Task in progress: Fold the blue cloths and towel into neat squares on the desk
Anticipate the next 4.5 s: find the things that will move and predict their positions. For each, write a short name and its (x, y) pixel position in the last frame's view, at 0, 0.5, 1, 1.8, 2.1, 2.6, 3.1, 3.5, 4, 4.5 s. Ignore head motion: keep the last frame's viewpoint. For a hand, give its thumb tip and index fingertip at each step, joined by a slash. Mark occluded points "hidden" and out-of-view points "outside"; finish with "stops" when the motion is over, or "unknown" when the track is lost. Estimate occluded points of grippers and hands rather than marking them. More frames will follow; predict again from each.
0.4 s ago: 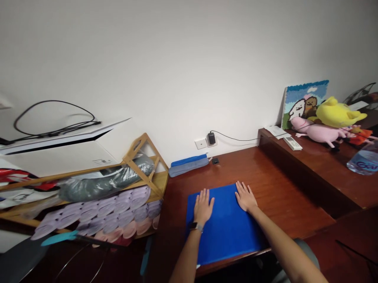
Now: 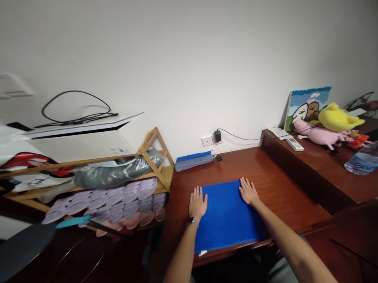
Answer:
left hand: (206, 195)/(201, 187) (213, 194)/(210, 184) (221, 197)/(217, 188) (203, 200)/(199, 190) (242, 211)/(239, 198) (198, 228)/(194, 215) (244, 221)/(240, 207) (215, 226)/(211, 211) (202, 231)/(198, 215) (224, 207)/(222, 195)
right hand: (240, 188)/(240, 180) (239, 190)/(239, 181) (240, 190)/(240, 181) (249, 210)/(249, 198) (249, 209)/(247, 198) (249, 209)/(247, 197) (249, 224)/(250, 209) (249, 223)/(250, 208) (241, 197)/(241, 187) (236, 189)/(239, 180)

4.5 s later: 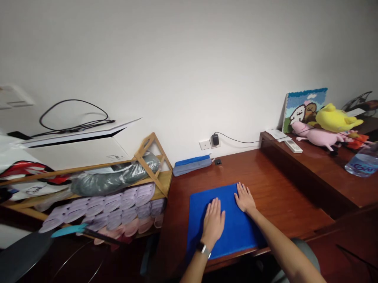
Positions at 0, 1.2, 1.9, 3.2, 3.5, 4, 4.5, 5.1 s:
left hand: (222, 213)/(220, 200) (205, 198)/(204, 189) (197, 201)/(195, 193) (196, 215)/(192, 203) (238, 224)/(236, 209) (196, 234)/(193, 220) (195, 237)/(192, 222) (236, 192)/(233, 184)
right hand: (235, 193)/(238, 184) (237, 193)/(237, 184) (238, 193)/(237, 184) (240, 206)/(241, 196) (245, 221)/(244, 208) (245, 222)/(244, 208) (234, 191)/(234, 183) (234, 192)/(233, 184)

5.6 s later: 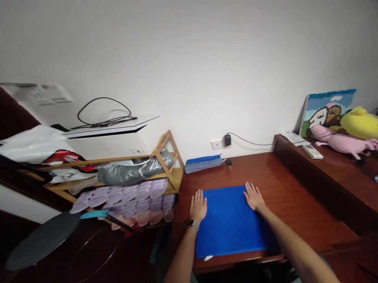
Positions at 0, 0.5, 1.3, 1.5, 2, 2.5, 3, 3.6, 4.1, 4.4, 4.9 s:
left hand: (204, 198)/(202, 190) (233, 206)/(232, 196) (209, 218)/(204, 206) (210, 217)/(207, 205) (245, 218)/(242, 205) (210, 216)/(205, 204) (224, 208)/(222, 195) (206, 197)/(203, 189) (216, 198)/(215, 188) (249, 197)/(246, 188) (206, 201)/(203, 192)
right hand: (245, 192)/(246, 184) (252, 217)/(252, 204) (256, 226)/(256, 211) (256, 228)/(257, 214) (257, 228)/(256, 213) (249, 203)/(249, 193) (243, 192)/(244, 184) (244, 192)/(245, 184) (245, 197)/(246, 187) stops

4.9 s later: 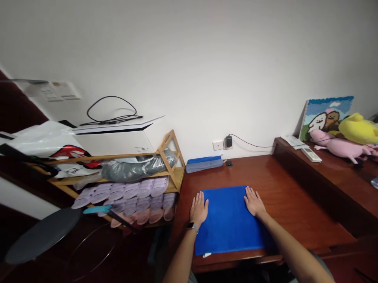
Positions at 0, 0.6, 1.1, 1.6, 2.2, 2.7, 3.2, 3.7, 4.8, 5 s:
bright blue square cloth: (231, 218) (231, 218) (231, 218) (232, 220) (253, 182) (260, 167) stops
gray-blue towel with lettering: (204, 166) (204, 166) (204, 166) (204, 166) (204, 166) (204, 166) (204, 166) (203, 166) (226, 224) (232, 250)
left hand: (206, 200)/(203, 192) (250, 218)/(246, 205) (192, 221)/(191, 210) (193, 202)/(193, 195) (193, 201)/(194, 193) (190, 203)/(192, 193) (192, 202)/(194, 194) (192, 203)/(194, 194) (209, 199)/(211, 190) (231, 204)/(230, 186)
right hand: (244, 196)/(245, 187) (250, 218)/(251, 206) (249, 217)/(250, 205) (234, 217)/(235, 204) (246, 186)/(247, 178) (254, 171)/(254, 165) (228, 166)/(228, 166) (218, 166)/(220, 167) (234, 192)/(235, 193) (236, 197)/(237, 197)

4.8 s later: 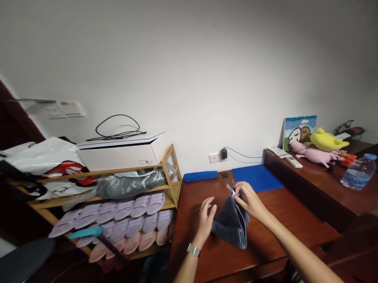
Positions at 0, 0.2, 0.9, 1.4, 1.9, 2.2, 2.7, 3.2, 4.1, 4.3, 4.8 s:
gray-blue towel with lettering: (232, 222) (238, 242) (255, 261) (239, 200) (250, 215) (241, 200) (239, 199) (238, 222) (240, 231) stops
left hand: (212, 206)/(213, 198) (234, 204)/(231, 190) (248, 215)/(242, 205) (179, 178)/(174, 180) (177, 197)/(173, 197) (181, 172)/(178, 173) (178, 229)/(180, 227) (182, 266)/(187, 264) outside/(183, 280) (182, 280)/(186, 263) (180, 257)/(184, 245)
right hand: (235, 195)/(236, 195) (238, 198)/(239, 198) (247, 208)/(245, 201) (315, 168)/(310, 167) (337, 185)/(330, 181) (303, 160)/(299, 161) (312, 203)/(307, 203) (313, 237)/(307, 234) (318, 250)/(312, 245) (322, 257)/(315, 249) (255, 210)/(250, 205)

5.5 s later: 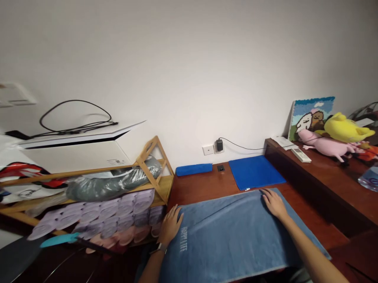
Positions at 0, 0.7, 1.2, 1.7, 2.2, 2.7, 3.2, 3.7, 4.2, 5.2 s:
left hand: (181, 214)/(181, 208) (175, 208)/(173, 207) (173, 208)/(175, 207) (181, 212)/(186, 205) (183, 215)/(185, 206) (183, 214)/(184, 205) (182, 213)/(183, 204) (180, 211)/(181, 204) (180, 211)/(181, 204) (185, 216)/(186, 206)
right hand: (263, 196)/(259, 190) (267, 199)/(265, 191) (268, 200)/(265, 191) (268, 200)/(267, 191) (268, 198)/(267, 190) (230, 203)/(227, 195) (266, 195)/(266, 187) (252, 190)/(250, 185) (243, 189)/(241, 188) (272, 198)/(270, 191)

